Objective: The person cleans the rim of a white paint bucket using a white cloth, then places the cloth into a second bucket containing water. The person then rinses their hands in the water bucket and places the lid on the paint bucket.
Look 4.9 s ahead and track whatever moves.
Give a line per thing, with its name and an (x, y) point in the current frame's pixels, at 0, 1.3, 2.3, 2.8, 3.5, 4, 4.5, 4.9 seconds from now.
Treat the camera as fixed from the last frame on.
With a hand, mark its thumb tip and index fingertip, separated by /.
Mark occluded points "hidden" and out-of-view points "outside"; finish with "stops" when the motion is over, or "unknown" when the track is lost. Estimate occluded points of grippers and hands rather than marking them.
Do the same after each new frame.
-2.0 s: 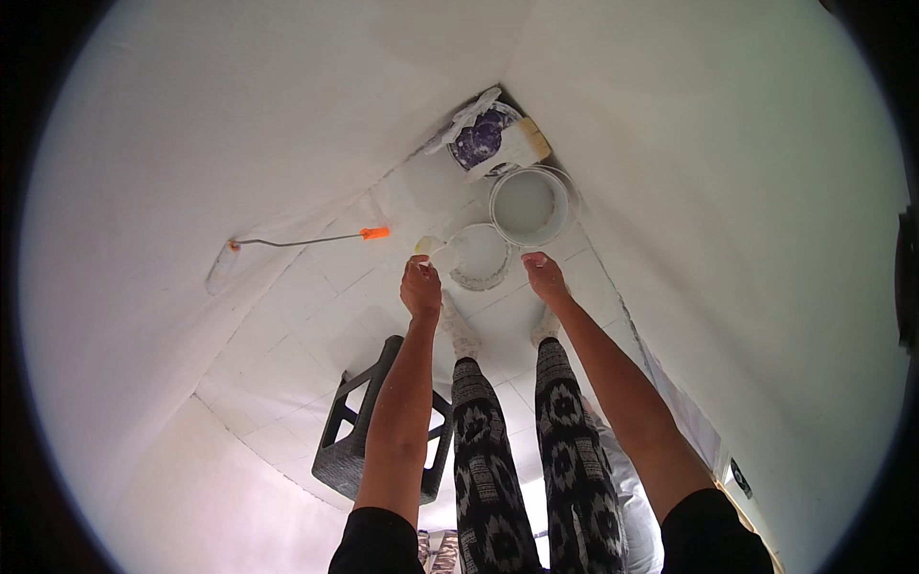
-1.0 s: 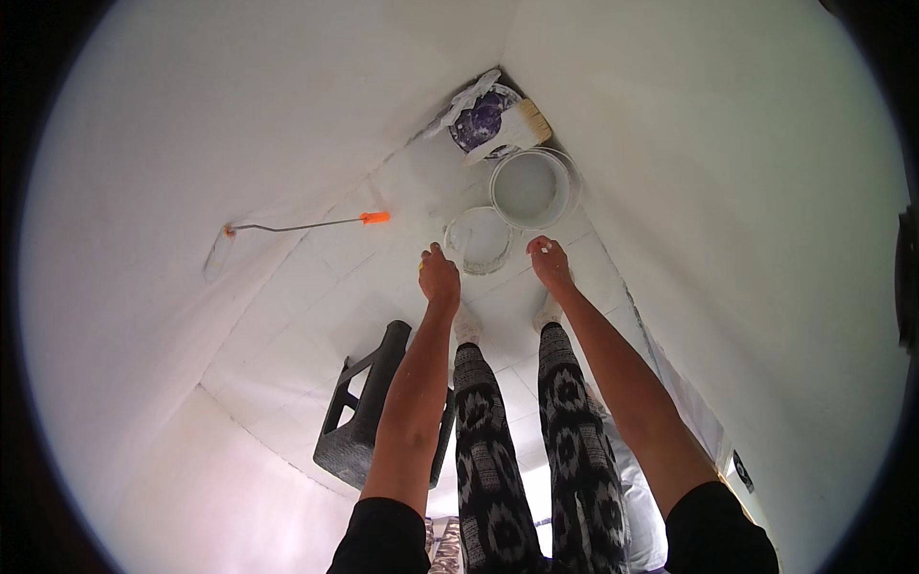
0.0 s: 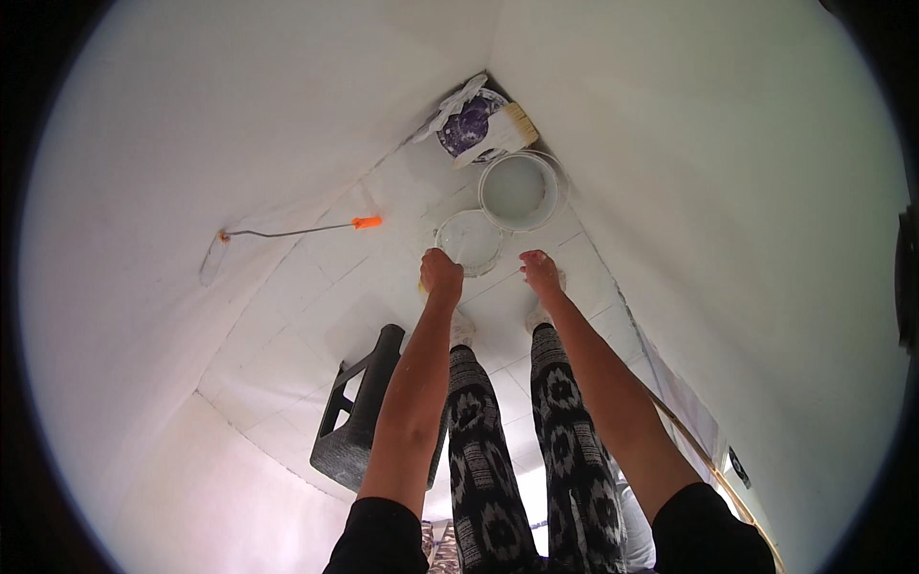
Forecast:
translucent plastic scoop with yellowish end: (425, 284) (511, 180) (519, 188) (469, 223) (424, 249) stops
left hand: (450, 268)/(440, 260) (516, 190)/(515, 186) (510, 197)/(508, 198) (461, 232)/(460, 233) (427, 269)/(425, 268) (428, 270)/(425, 269) (432, 280)/(427, 275) (435, 280)/(431, 274)
right hand: (526, 258)/(520, 258) (534, 213)/(535, 203) (539, 222)/(542, 208) (524, 248)/(528, 230) (518, 264)/(521, 247) (523, 266)/(524, 250) (526, 272)/(526, 256) (522, 274)/(524, 258)

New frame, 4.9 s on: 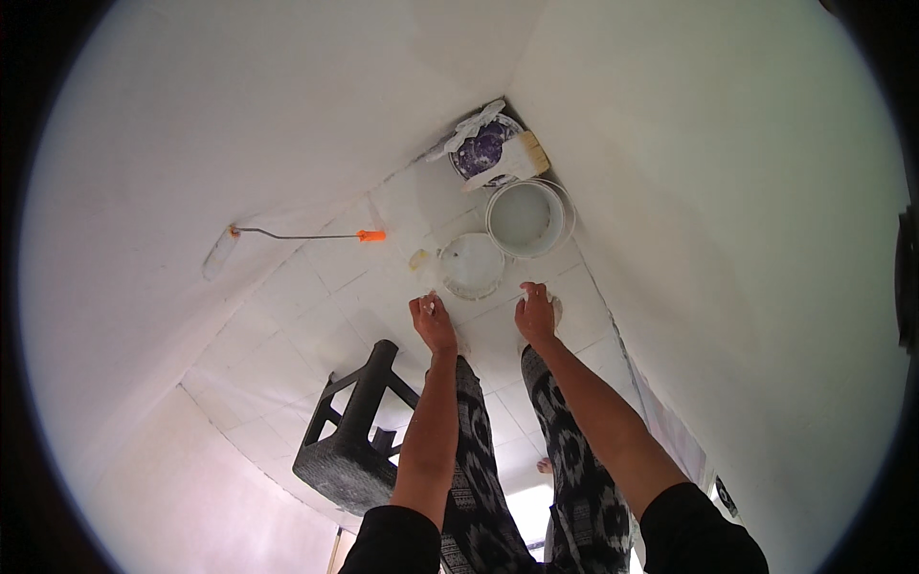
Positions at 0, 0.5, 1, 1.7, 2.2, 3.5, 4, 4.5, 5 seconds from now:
translucent plastic scoop with yellowish end: (428, 267) (445, 266) (509, 238) (513, 204) (518, 206) (434, 284) (430, 286) (425, 298) (423, 287)
left hand: (436, 298)/(434, 292) (441, 297)/(439, 292) (492, 261)/(489, 255) (513, 219)/(513, 215) (521, 222)/(521, 218) (432, 296)/(430, 299) (434, 299)/(429, 298) (437, 311)/(434, 309) (438, 313)/(435, 312)
right hand: (523, 300)/(525, 284) (527, 300)/(529, 285) (546, 273)/(548, 261) (542, 248)/(547, 235) (544, 249)/(550, 235) (518, 321)/(521, 309) (531, 322)/(532, 310) (541, 323)/(542, 312) (547, 330)/(547, 320)

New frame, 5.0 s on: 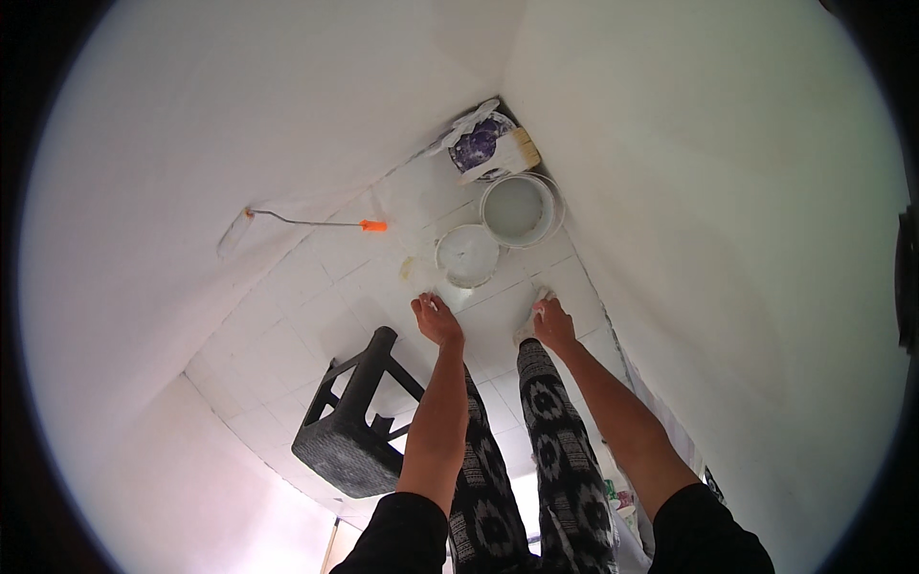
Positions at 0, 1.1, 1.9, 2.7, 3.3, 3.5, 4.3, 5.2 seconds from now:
translucent plastic scoop with yellowish end: (421, 274) (479, 240) (515, 208) (509, 199) stops
wide white paintbrush: (510, 154) (510, 154) (510, 154) (505, 146) (439, 228) (433, 237) (448, 248) (463, 249)
left hand: (433, 297)/(431, 296) (471, 266)/(469, 263) (509, 213)/(505, 209) (481, 169)/(472, 159) (424, 261)/(426, 259) (421, 269)/(422, 267) (452, 264)/(446, 263) (464, 259)/(459, 250)
right hand: (537, 316)/(537, 307) (528, 309)/(527, 304) (511, 275)/(511, 270) (493, 266)/(503, 259) (494, 265)/(503, 257) (494, 266)/(500, 261) (492, 268)/(501, 255) (495, 275)/(504, 251)

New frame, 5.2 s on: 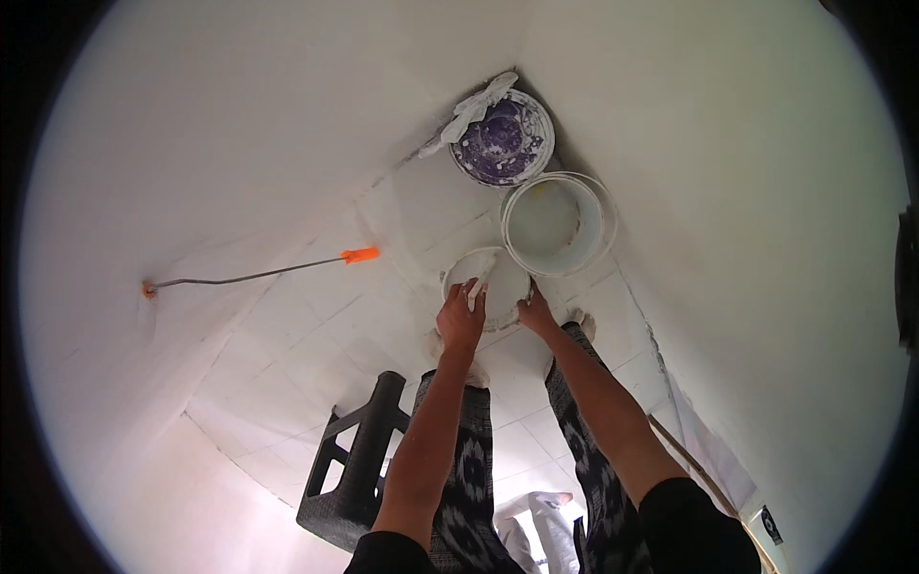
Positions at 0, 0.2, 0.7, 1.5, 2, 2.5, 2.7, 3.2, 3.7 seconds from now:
wide white paintbrush: (481, 277) (465, 304) (412, 477) hidden hidden hidden hidden hidden hidden
small white paint bucket: (485, 288) (480, 305) (488, 403) hidden hidden hidden hidden hidden hidden
left hand: (483, 290)/(475, 279) (472, 314)/(463, 301) (432, 521)/(407, 494) unknown
right hand: (522, 301)/(531, 269) (522, 311)/(531, 278) (557, 416)/(575, 351) unknown

